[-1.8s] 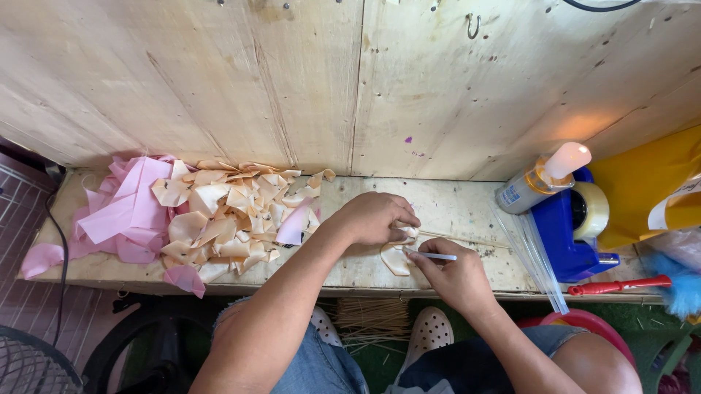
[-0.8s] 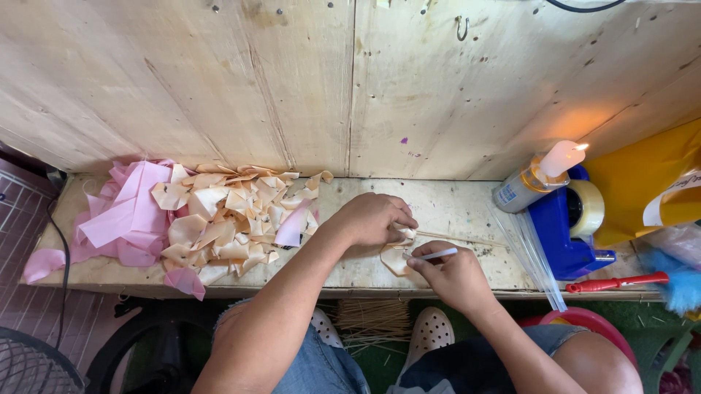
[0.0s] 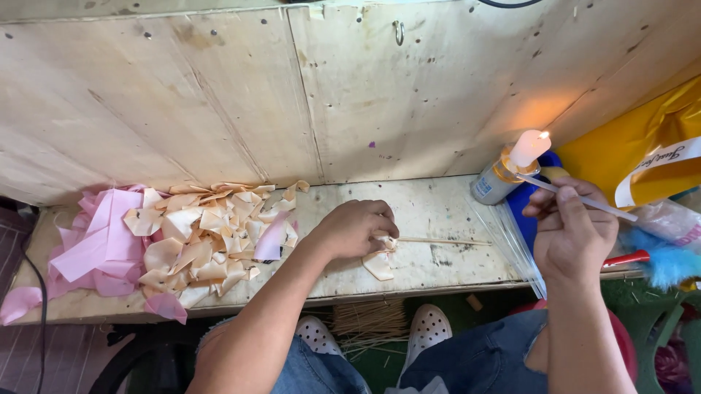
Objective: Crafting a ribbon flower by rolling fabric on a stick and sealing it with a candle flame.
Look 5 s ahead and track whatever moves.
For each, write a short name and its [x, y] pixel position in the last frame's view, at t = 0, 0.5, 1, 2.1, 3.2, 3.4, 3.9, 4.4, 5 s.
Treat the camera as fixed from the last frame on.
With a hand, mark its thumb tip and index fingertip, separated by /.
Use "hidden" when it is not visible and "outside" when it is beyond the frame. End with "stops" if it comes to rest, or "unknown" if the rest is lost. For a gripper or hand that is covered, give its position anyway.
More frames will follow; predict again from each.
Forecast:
translucent glue stick: [576, 198] [569, 197] [586, 195] [582, 172] stops
left hand: [382, 245]/[394, 239] [384, 254]/[396, 247] [389, 261]/[395, 255] [392, 262]/[405, 251] [393, 249]/[399, 216] [395, 248]/[400, 215] [395, 249]/[401, 217] [395, 248]/[401, 216] [395, 241]/[399, 216]
right hand: [565, 188]/[557, 185] [555, 188]/[546, 185] [572, 183]/[561, 177] [569, 167]/[580, 161] stops

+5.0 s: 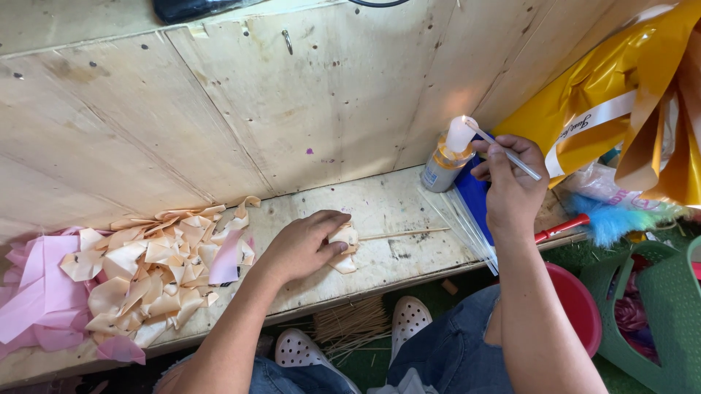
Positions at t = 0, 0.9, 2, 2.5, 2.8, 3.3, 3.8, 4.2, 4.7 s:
translucent glue stick: [505, 150] [391, 240] [369, 264] [373, 272] [375, 277] [397, 259] [399, 254] [386, 251] [380, 252]
left hand: [345, 244]/[348, 218] [333, 255]/[354, 233] [337, 253]/[356, 239] [337, 252]/[357, 239] [338, 253]/[358, 240] [338, 255]/[357, 244] [336, 262]/[355, 248] [338, 257]/[339, 260] [337, 272]/[333, 262]
right hand: [497, 147]/[499, 139] [376, 259]/[377, 251] [353, 268]/[352, 263] [358, 279]/[351, 273] [360, 282]/[351, 278] [378, 276]/[368, 271] [377, 245]/[373, 230] [364, 247]/[363, 239] [362, 253]/[361, 245]

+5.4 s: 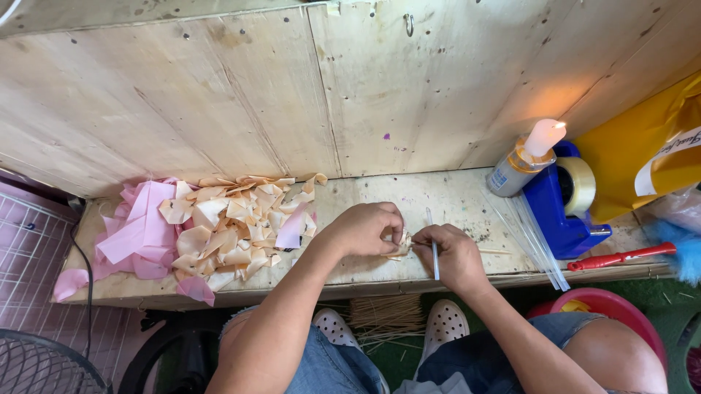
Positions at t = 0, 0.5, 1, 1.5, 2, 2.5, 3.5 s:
translucent glue stick: [434, 248] [434, 248] [433, 250] [439, 244] [500, 216] [519, 237] [508, 239]
peach ribbon rose on a wooden stick: [399, 243] [401, 246] [398, 245] [401, 239] [436, 204] [489, 251] [469, 237]
left hand: [396, 250]/[393, 248] [399, 261]/[397, 244] [403, 260]/[408, 234] [402, 256]/[410, 225] [402, 221]/[412, 155] [489, 271]/[498, 215] [518, 305]/[456, 180]
right hand: [415, 247]/[415, 239] [418, 249]/[415, 238] [418, 252]/[416, 240] [425, 251]/[420, 234] [456, 222]/[483, 201] [493, 234]/[503, 226] [469, 250]/[492, 232]

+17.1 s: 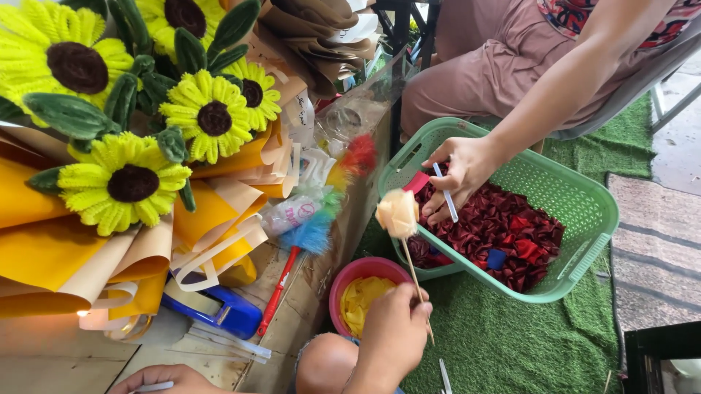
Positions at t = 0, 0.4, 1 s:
translucent glue stick: [151, 387] outside outside
peach ribbon rose on a wooden stick: hidden [412, 165] [454, 37]
left hand: [427, 305]/[428, 305] [433, 263]/[432, 264] [406, 280]/[409, 267]

